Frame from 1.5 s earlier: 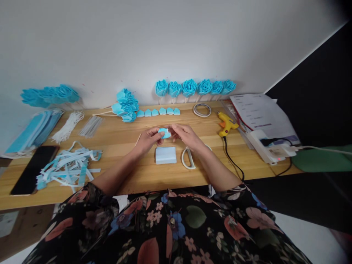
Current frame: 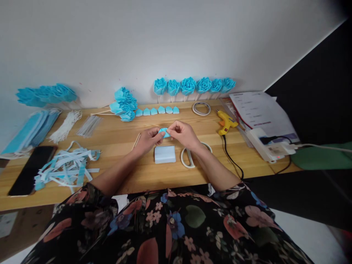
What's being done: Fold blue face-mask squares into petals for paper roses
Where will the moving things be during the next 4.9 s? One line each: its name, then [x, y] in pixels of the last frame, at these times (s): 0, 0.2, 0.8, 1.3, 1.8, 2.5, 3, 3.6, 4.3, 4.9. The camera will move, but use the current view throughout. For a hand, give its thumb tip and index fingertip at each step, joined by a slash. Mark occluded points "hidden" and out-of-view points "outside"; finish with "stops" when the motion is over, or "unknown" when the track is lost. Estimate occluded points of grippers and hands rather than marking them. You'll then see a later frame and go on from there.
right hand: [166, 131]/[169, 132] [166, 131]/[169, 133] [166, 131]/[164, 128] [166, 131]/[164, 129] [167, 129]/[164, 127] [168, 131]/[164, 129] [171, 125]/[167, 128] [167, 131]/[168, 134] [166, 132]/[168, 132] [166, 130]/[165, 131]

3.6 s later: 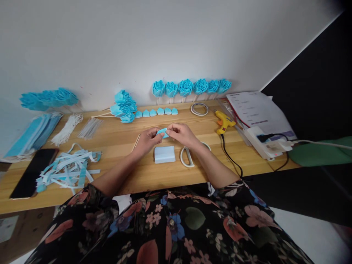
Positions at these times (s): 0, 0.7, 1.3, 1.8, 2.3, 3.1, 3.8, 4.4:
right hand: [166, 132]/[167, 134] [165, 132]/[167, 132] [165, 130]/[164, 131] [168, 127]/[168, 130] [192, 124]/[191, 125] [185, 137]/[183, 138] [186, 125]/[182, 128] [168, 134]/[162, 133]

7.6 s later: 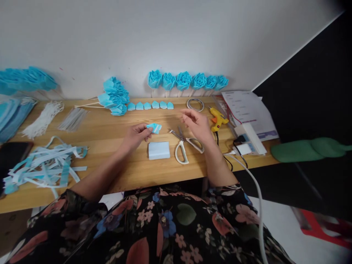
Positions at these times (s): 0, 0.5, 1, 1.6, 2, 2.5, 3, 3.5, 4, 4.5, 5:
blue face-mask petal: [155, 128] [155, 129] [157, 130] [160, 134] [160, 134] [160, 133] [158, 130] [159, 133] [157, 128] [159, 130] [156, 128]
left hand: [154, 129]/[151, 134] [155, 128]/[153, 133] [157, 130]/[157, 135] [160, 133]/[161, 139] [161, 134]/[161, 139] [161, 133]/[162, 139] [159, 131]/[161, 135] [161, 133]/[156, 141] [158, 133]/[154, 137] [159, 134]/[156, 137] [157, 129]/[154, 134]
right hand: [182, 117]/[178, 113] [175, 132]/[174, 133] [177, 126]/[174, 127] [170, 135]/[166, 135] [168, 134]/[166, 137] [166, 135]/[164, 136] [165, 136]/[161, 134] [165, 134]/[160, 123] [160, 131]/[156, 120] [161, 131]/[157, 123] [173, 133]/[173, 133]

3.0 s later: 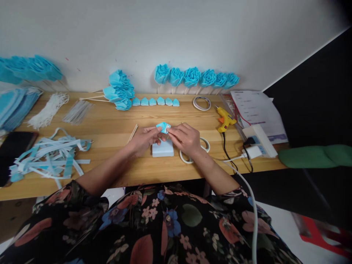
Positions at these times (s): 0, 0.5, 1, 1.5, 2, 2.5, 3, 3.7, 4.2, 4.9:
left hand: [164, 128]/[166, 133] [166, 131]/[160, 138] [163, 131]/[158, 134] [164, 131]/[160, 134] [162, 126]/[158, 131] [162, 128]/[159, 132] [163, 129]/[160, 134] [164, 131]/[161, 136] [163, 131]/[161, 136] [162, 128]/[161, 132]
right hand: [170, 134]/[166, 132] [170, 131]/[166, 120] [165, 128]/[161, 117] [166, 129]/[162, 120] [178, 131]/[177, 131] [178, 129]/[177, 131] [181, 119]/[179, 121] [172, 130]/[166, 128] [171, 129]/[165, 128] [168, 132]/[162, 129]

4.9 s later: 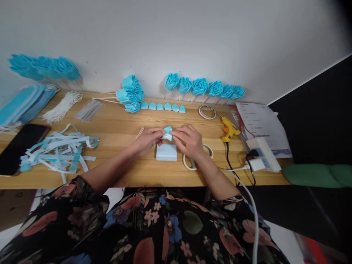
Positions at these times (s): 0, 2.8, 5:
blue face-mask petal: [168, 133] [146, 146] [169, 137]
left hand: [168, 132]/[167, 136] [149, 149]/[143, 154] [169, 138]/[164, 146]
right hand: [174, 137]/[168, 134] outside unknown

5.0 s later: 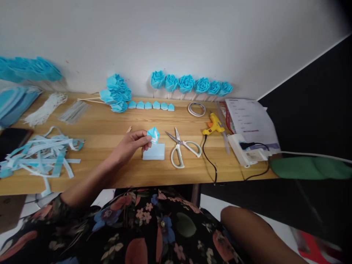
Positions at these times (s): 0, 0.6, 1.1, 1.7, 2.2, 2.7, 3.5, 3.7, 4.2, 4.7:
blue face-mask petal: [153, 136] [159, 135] [155, 132] [153, 133] [150, 131] [150, 131] [149, 131] [150, 132] [151, 129] [150, 128]
white power strip: [244, 150] [244, 155] [240, 156] [234, 154] hidden hidden [240, 160] stops
left hand: [153, 137]/[149, 145] [158, 137]/[154, 144] [154, 134]/[151, 142] [152, 134]/[149, 142] [150, 133]/[145, 141] [151, 133]/[145, 140] [149, 132]/[144, 139] [150, 133]/[145, 139] [150, 131]/[146, 138] [151, 130]/[147, 136]

